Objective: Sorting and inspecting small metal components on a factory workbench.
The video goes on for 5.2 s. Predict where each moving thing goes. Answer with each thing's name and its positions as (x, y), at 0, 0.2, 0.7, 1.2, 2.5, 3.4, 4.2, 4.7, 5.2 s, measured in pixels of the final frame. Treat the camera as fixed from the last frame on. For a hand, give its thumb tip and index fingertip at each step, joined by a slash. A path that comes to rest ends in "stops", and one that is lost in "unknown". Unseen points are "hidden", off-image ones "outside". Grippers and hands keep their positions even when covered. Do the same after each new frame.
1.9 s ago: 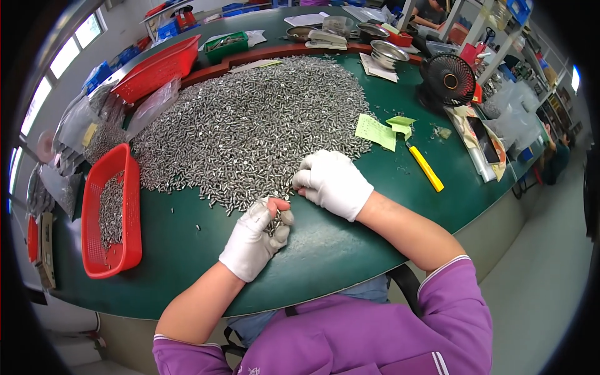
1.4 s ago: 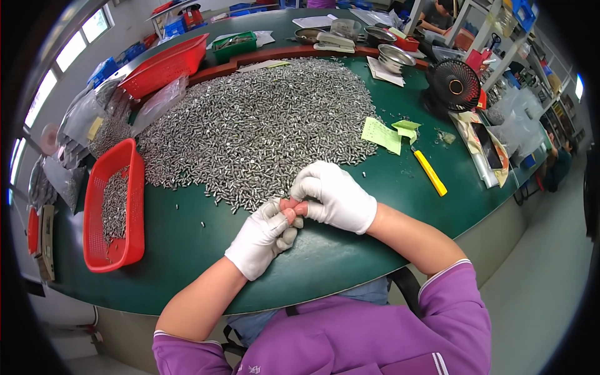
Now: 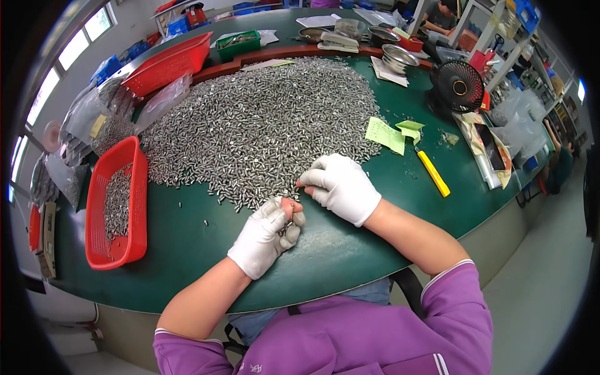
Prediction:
handful of small metal pins: (284, 226) (283, 224) (284, 226) (283, 225) (274, 219) stops
left hand: (289, 204)/(296, 208) (281, 202)/(295, 206) (290, 204)/(292, 208) (285, 203)/(294, 207) (271, 202)/(278, 204) (271, 209)/(275, 200) (274, 203)/(279, 200) (270, 198)/(277, 200) (274, 197)/(282, 200)
right hand: (307, 190)/(303, 184) (307, 193)/(303, 186) (305, 194)/(306, 187) (316, 179)/(313, 173) (305, 184)/(305, 182) (291, 190)/(294, 182) (285, 212)/(284, 201) (287, 211)/(284, 199) (289, 209)/(290, 197)

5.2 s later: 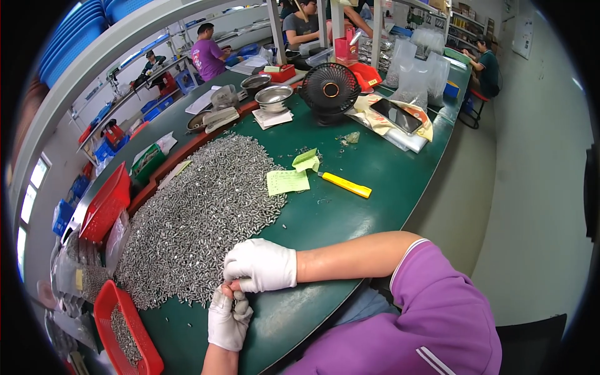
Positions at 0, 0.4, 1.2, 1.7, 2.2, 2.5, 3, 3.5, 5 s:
handful of small metal pins: (233, 304) (235, 304) (238, 304) (185, 287) hidden hidden hidden hidden hidden
left hand: (221, 285)/(231, 283) (224, 286)/(234, 287) (237, 288)/(233, 286) (165, 278)/(178, 273) (93, 302)/(103, 302) (100, 272)/(99, 269) (169, 222)/(128, 213) (176, 219)/(134, 209) (254, 248)/(243, 253)
right hand: (237, 288)/(233, 279) (238, 286)/(236, 277) (244, 269)/(239, 264) (246, 269)/(242, 266) (244, 266)/(242, 263) (244, 268)/(240, 266) (189, 285)/(195, 279) (201, 291)/(204, 289) (177, 215)/(166, 201)

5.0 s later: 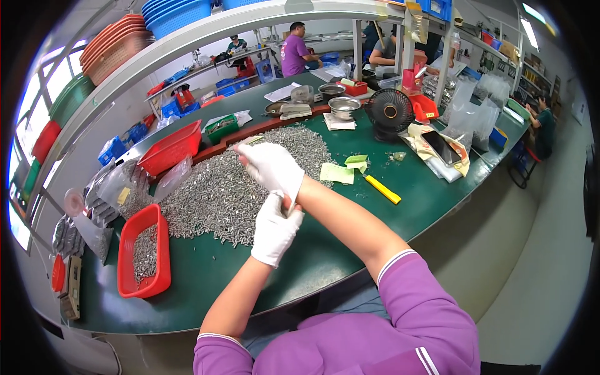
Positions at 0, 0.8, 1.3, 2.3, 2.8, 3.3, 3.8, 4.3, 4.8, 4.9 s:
left hand: (298, 205)/(289, 205) (250, 235)/(240, 221) (248, 243)/(245, 231) (237, 239)/(231, 226) (231, 238)/(208, 225) (277, 246)/(251, 219) (295, 222)/(284, 195) (206, 229)/(185, 221) (268, 239)/(242, 216) (279, 237)/(255, 211)
right hand: (247, 164)/(242, 151) (311, 224)/(307, 216) (330, 226)/(328, 211) (336, 196)/(330, 196) (349, 179)/(348, 170) (284, 239)/(277, 215) (299, 208)/(294, 195) (325, 206)/(324, 198) (305, 214)/(301, 208) (303, 214)/(297, 207)

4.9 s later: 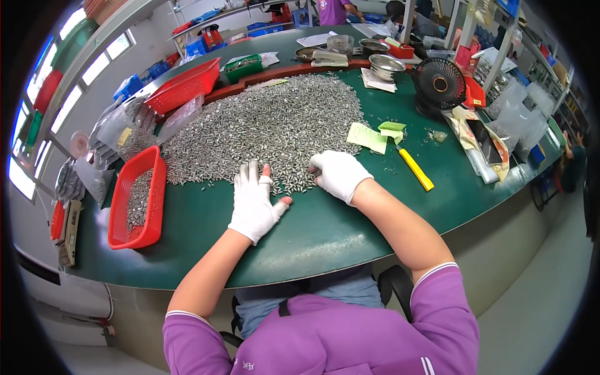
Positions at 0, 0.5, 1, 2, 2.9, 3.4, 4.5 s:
left hand: (287, 200)/(264, 165) (287, 179)/(266, 152) (252, 163)/(243, 149) (280, 192)/(279, 189) (280, 180)/(285, 190) (271, 175)/(283, 188) (291, 191)/(295, 198)
right hand: (318, 178)/(314, 170) (376, 131)/(374, 131) (371, 150)/(370, 149) (319, 174)/(319, 171) (316, 175)/(314, 171) (320, 190)/(317, 186) (306, 188)/(302, 179)

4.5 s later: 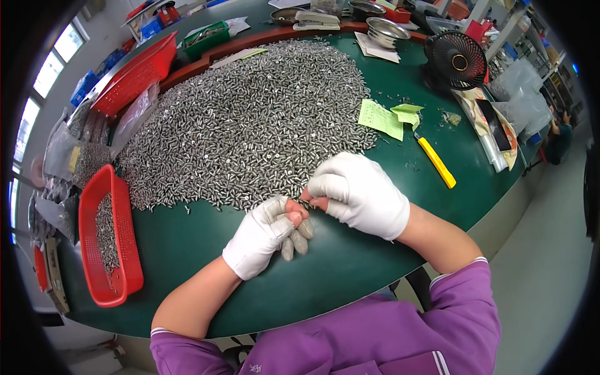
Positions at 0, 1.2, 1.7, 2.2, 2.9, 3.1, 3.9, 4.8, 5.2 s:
left hand: (300, 212)/(304, 216) (299, 215)/(303, 212) (287, 203)/(299, 206) (297, 209)/(301, 214) (286, 201)/(300, 209) (297, 209)/(303, 214) (291, 205)/(304, 215) (296, 210)/(300, 208) (300, 216)/(304, 213)
right hand: (319, 205)/(312, 195) (314, 209)/(311, 198) (331, 193)/(330, 188) (324, 195)/(322, 187) (330, 201)/(325, 192) (320, 205)/(321, 194) (326, 202)/(325, 195) (323, 204)/(324, 197) (313, 209)/(310, 199)

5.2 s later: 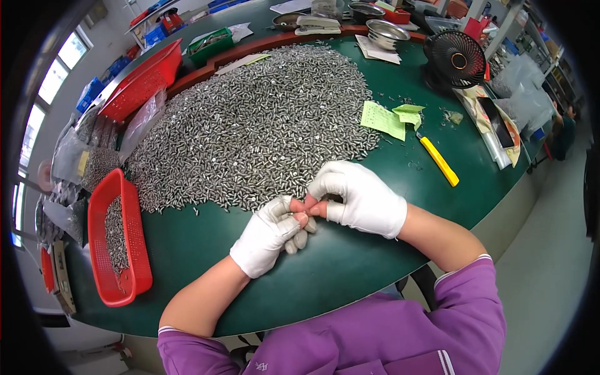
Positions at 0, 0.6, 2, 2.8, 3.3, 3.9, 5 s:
left hand: (305, 215)/(309, 213) (297, 205)/(307, 209) (292, 202)/(305, 207) (290, 198)/(306, 209) (301, 210)/(306, 209) (307, 215)/(309, 212) (307, 216)/(308, 213)
right hand: (317, 209)/(314, 199) (330, 198)/(330, 192) (331, 200)/(330, 194) (326, 195)/(322, 191) (325, 197)/(323, 190) (317, 213)/(311, 202) (314, 217)/(309, 206)

